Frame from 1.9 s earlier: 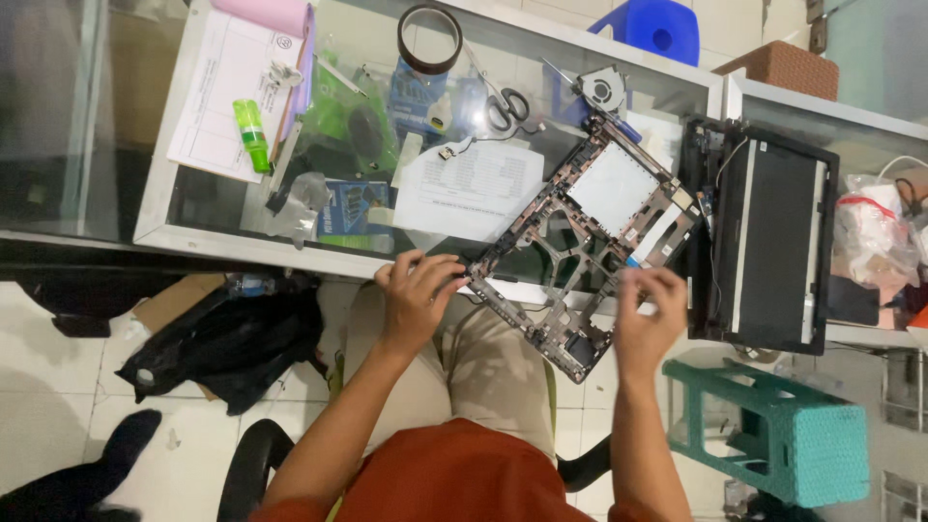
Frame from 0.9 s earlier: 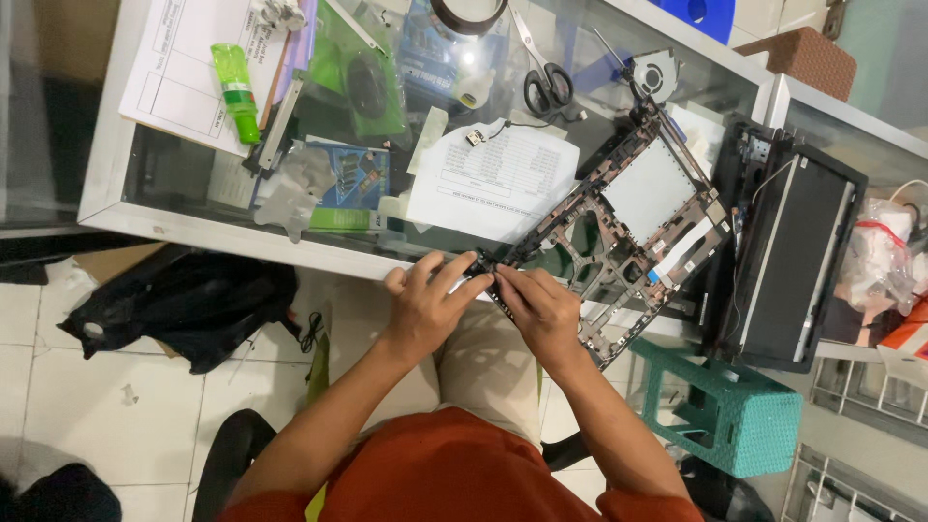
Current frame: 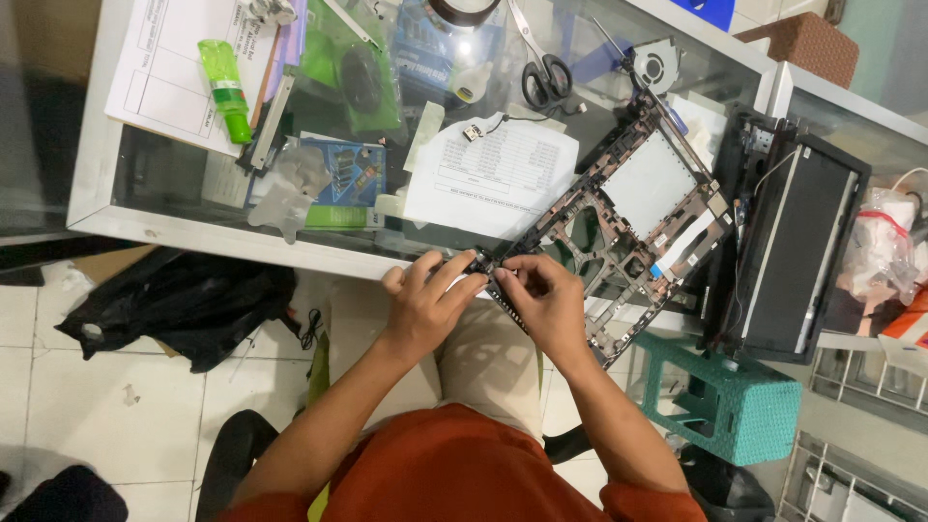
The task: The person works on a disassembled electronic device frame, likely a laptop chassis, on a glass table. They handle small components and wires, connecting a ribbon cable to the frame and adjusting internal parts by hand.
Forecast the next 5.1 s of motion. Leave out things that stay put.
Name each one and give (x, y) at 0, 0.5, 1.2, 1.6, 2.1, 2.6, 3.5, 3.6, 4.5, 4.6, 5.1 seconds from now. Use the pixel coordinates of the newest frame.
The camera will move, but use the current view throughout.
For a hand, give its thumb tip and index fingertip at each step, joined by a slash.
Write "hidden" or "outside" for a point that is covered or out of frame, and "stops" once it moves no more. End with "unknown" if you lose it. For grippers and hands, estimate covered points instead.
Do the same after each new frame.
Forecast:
laptop chassis frame: (612, 241) (614, 238) (614, 233) (617, 233) (616, 233) (617, 234) (621, 232) (623, 233) (631, 243) stops
right hand: (499, 274)/(504, 266) (506, 281)/(495, 269) (511, 279)/(500, 268) (511, 279)/(499, 266) (514, 274)/(501, 272) (524, 273)/(512, 258) (512, 277)/(498, 264) (511, 277)/(497, 264) (515, 282)/(498, 272) (516, 283)/(503, 274) (527, 277)/(506, 275)

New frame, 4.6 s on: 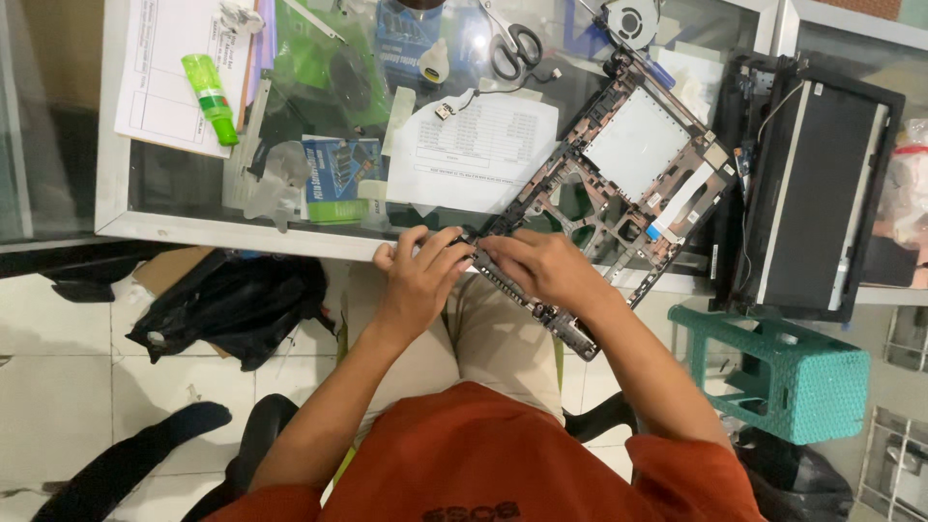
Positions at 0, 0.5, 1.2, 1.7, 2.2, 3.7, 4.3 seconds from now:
laptop chassis frame: (606, 202) (608, 201) (604, 200) (592, 198) (586, 197) stops

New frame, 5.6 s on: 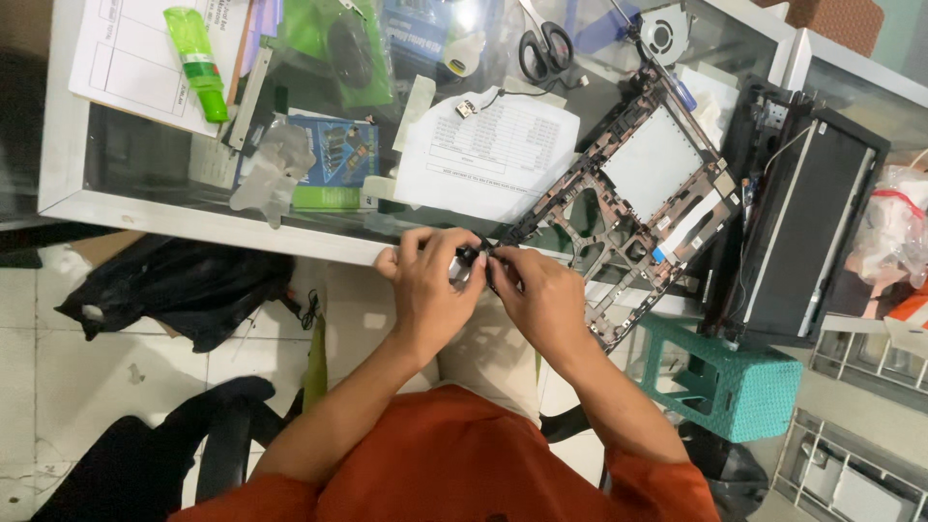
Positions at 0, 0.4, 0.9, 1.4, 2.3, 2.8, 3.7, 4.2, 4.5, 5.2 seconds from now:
right hand: (496, 263)/(496, 254) (497, 260)/(496, 251) (498, 264)/(496, 257) (500, 265)/(495, 257) (507, 266)/(491, 256) (502, 277)/(490, 259) (512, 284)/(489, 263) (515, 276)/(493, 259) stops

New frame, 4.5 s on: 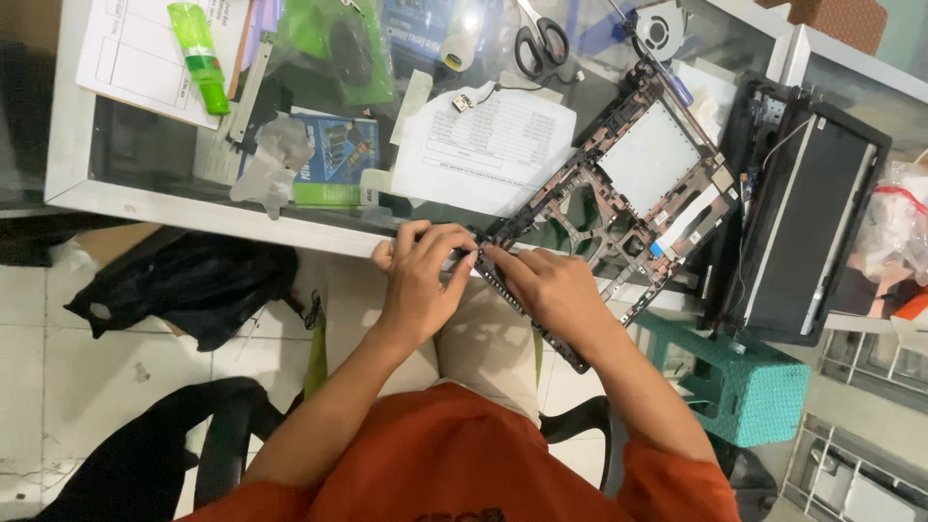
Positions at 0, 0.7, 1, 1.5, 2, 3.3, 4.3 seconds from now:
laptop chassis frame: (612, 213) (618, 208) (625, 209) (629, 211) (634, 208) (624, 201) (600, 195)
left hand: (471, 255)/(472, 248) (472, 256)/(473, 253) (476, 254)/(480, 252) (483, 261)/(481, 242) (484, 268)/(488, 243) (488, 270)/(497, 239) (482, 271)/(471, 234)
right hand: (508, 271)/(492, 253) (510, 266)/(495, 251) (513, 272)/(495, 250) (516, 265)/(496, 252) (551, 268)/(545, 263) (572, 270)/(570, 265) (501, 254)/(488, 247)

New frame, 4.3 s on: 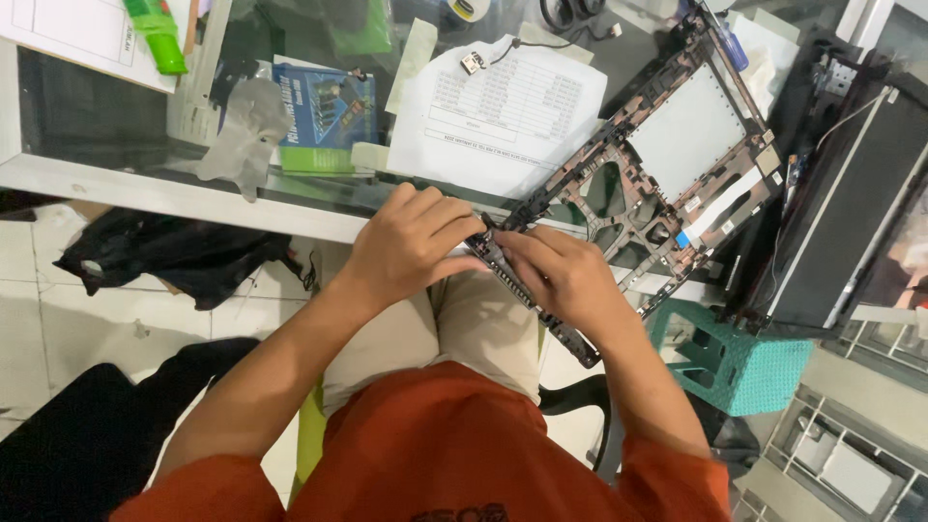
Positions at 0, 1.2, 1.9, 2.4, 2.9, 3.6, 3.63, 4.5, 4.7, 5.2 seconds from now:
laptop chassis frame: (632, 186) (627, 186) (616, 181) (618, 183) (623, 196) (626, 206) (629, 207) (650, 217) (651, 219) (662, 229)
left hand: (489, 265)/(478, 224) (486, 260)/(478, 220) (486, 261)/(473, 219) (486, 258)/(475, 219) (485, 256)/(474, 231) (486, 264)/(478, 236) (486, 264)/(478, 236) (483, 264)/(476, 260) (485, 260)/(479, 250) (492, 240)/(474, 239)
right hand: (512, 248)/(497, 239) (514, 255)/(498, 248) (513, 251)/(497, 242) (504, 240)/(494, 231) (579, 218)/(538, 275) (598, 202)/(537, 266) (594, 202)/(536, 264) (564, 229)/(551, 235) (518, 248)/(515, 240) (626, 51)/(629, 46)

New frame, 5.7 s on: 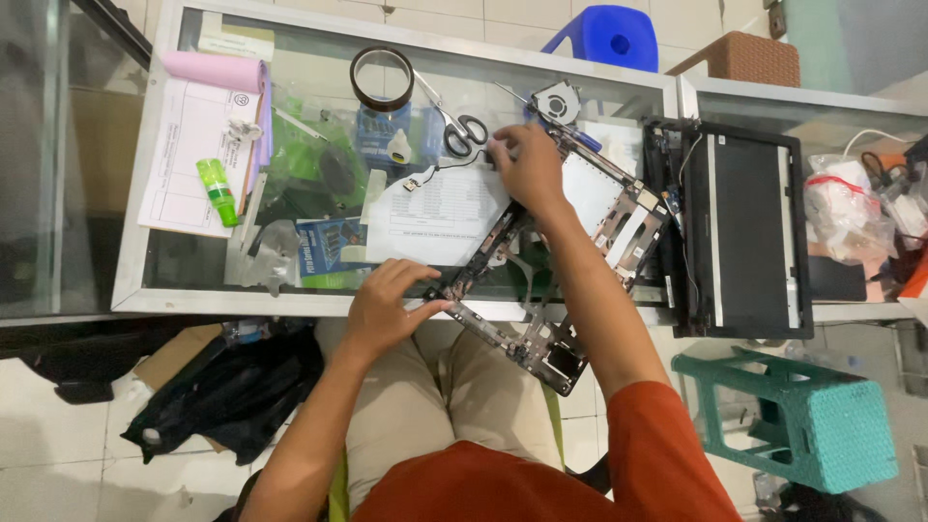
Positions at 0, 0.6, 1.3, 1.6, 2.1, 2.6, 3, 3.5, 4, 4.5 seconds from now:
laptop chassis frame: (560, 254) (555, 258) (565, 260) (561, 256) (549, 257) (540, 263) (525, 255) (514, 246) stops
left hand: (449, 301)/(441, 275) (446, 298)/(440, 274) (449, 296)/(445, 276) (437, 296)/(436, 274) (431, 304)/(427, 281) (425, 306)/(419, 279) (423, 311)/(414, 286) (419, 305)/(409, 290) stops
right hand: (490, 145)/(494, 139) (414, 176)/(413, 170) (489, 71)/(489, 67) (495, 146)/(503, 125) (607, 328)/(602, 339) (481, 292)/(470, 279) (479, 287)/(482, 284) (454, 273)/(449, 272) (448, 276)/(445, 274) (444, 269)/(440, 269)

